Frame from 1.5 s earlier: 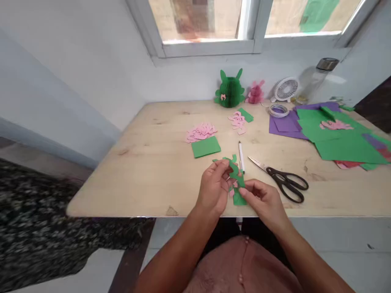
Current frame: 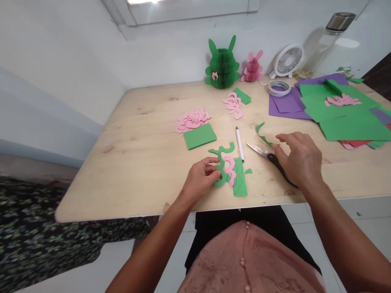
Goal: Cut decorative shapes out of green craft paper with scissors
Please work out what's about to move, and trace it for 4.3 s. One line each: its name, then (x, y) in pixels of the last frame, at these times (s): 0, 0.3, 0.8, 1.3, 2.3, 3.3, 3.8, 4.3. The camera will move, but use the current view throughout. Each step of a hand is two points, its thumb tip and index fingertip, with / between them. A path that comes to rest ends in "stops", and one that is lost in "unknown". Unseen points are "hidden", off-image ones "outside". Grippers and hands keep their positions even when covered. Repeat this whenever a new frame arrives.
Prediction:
black-handled scissors: (272, 159) (272, 159) (272, 159) (272, 159) (272, 159) (280, 162) (282, 164) (306, 174)
green paper rectangle with traced outline: (239, 178) (239, 178) (238, 177) (252, 174) (242, 173) (234, 172) (224, 166) (225, 159)
wavy green paper cutout: (221, 170) (221, 169) (222, 159) stops
left hand: (221, 174)/(221, 165) (218, 174)/(219, 167) (231, 185)/(230, 179) (222, 179)/(226, 176) (245, 167)/(242, 176) (232, 169)/(226, 172) (229, 162)/(220, 163) (227, 154)/(223, 158)
right hand: (274, 145)/(273, 141) (249, 176)/(246, 174) (241, 181)/(247, 186) (258, 179)/(262, 186) (253, 177)/(251, 174) (290, 172)/(287, 161) (293, 173)/(287, 159) (303, 183)/(296, 165)

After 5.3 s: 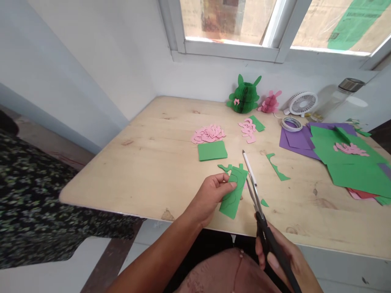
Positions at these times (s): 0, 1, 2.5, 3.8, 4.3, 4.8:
black-handled scissors: (267, 230) (264, 239) (263, 235) (265, 232) stops
green paper rectangle with traced outline: (233, 193) (238, 198) (238, 198) (239, 196) stops
left hand: (243, 184)/(234, 187) (248, 191)/(242, 193) (247, 187)/(246, 188) (249, 186)/(249, 188) stops
right hand: (267, 251)/(255, 218) (258, 249)/(250, 247) (258, 246)/(247, 223) (258, 242)/(250, 219) (259, 241)/(251, 230) (260, 240)/(253, 234)

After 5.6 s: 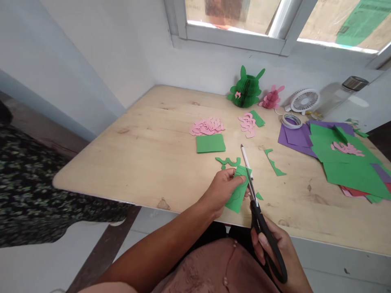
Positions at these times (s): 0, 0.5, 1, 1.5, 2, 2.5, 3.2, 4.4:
right hand: (255, 234)/(246, 216) (257, 235)/(250, 233) (257, 235)/(249, 226) (255, 236)/(247, 214) (256, 235)/(248, 216) (257, 235)/(249, 217) (260, 237)/(252, 215) (266, 235)/(252, 224)

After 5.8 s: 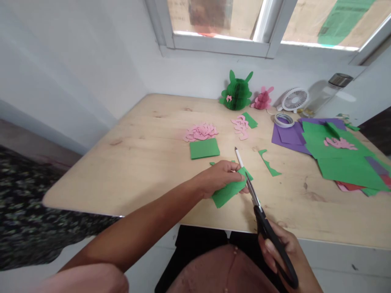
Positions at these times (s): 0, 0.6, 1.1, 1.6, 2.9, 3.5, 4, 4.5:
black-handled scissors: (266, 228) (266, 227) (267, 228) (267, 229) (267, 227) (266, 227) (272, 221) (274, 214)
green paper rectangle with traced outline: (229, 190) (228, 189) (227, 191) (227, 191) (228, 190) (228, 193) (239, 197) (252, 197)
left hand: (248, 181)/(249, 185) (248, 180)/(241, 182) (246, 183)/(244, 184) (246, 185)/(241, 184) (249, 183)/(247, 185) (249, 183)/(244, 186) (247, 180)/(244, 185) (242, 181)/(234, 181)
right hand: (261, 240)/(257, 239) (261, 241)/(252, 224) (262, 242)/(253, 217) (262, 244)/(255, 219) (262, 241)/(253, 213) (261, 240)/(257, 213) (266, 230)/(259, 216) (263, 224)/(266, 200)

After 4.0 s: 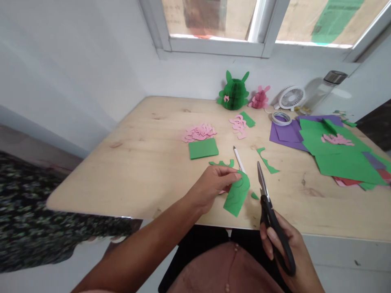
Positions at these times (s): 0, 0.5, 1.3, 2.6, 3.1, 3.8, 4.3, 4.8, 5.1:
black-handled scissors: (270, 216) (272, 210) (272, 193) (260, 221) (255, 222) (258, 219) stops
green paper rectangle with traced outline: (237, 194) (250, 193) (245, 189) (223, 158) (221, 156) (229, 157) (231, 156) stops
left hand: (244, 177)/(242, 182) (239, 178)/(232, 179) (245, 192)/(242, 193) (233, 163)/(228, 168) (235, 160)/(229, 164) (241, 162)/(236, 166) (243, 160)/(237, 165) stops
right hand: (264, 226)/(258, 212) (261, 220)/(264, 197) (256, 202)/(264, 181) (255, 242)/(249, 210) (251, 246)/(241, 208) (253, 234)/(244, 207) (250, 230)/(246, 209) (252, 231)/(246, 219) (252, 230)/(247, 226)

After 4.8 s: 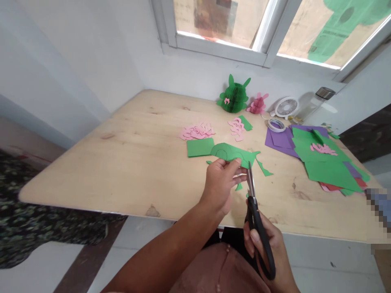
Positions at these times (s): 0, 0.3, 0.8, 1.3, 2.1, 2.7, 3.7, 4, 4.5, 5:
right hand: (248, 229)/(242, 218) (248, 228)/(243, 225) (248, 227)/(243, 207) (248, 228)/(243, 205) (251, 227)/(243, 215) (251, 228)/(243, 211) stops

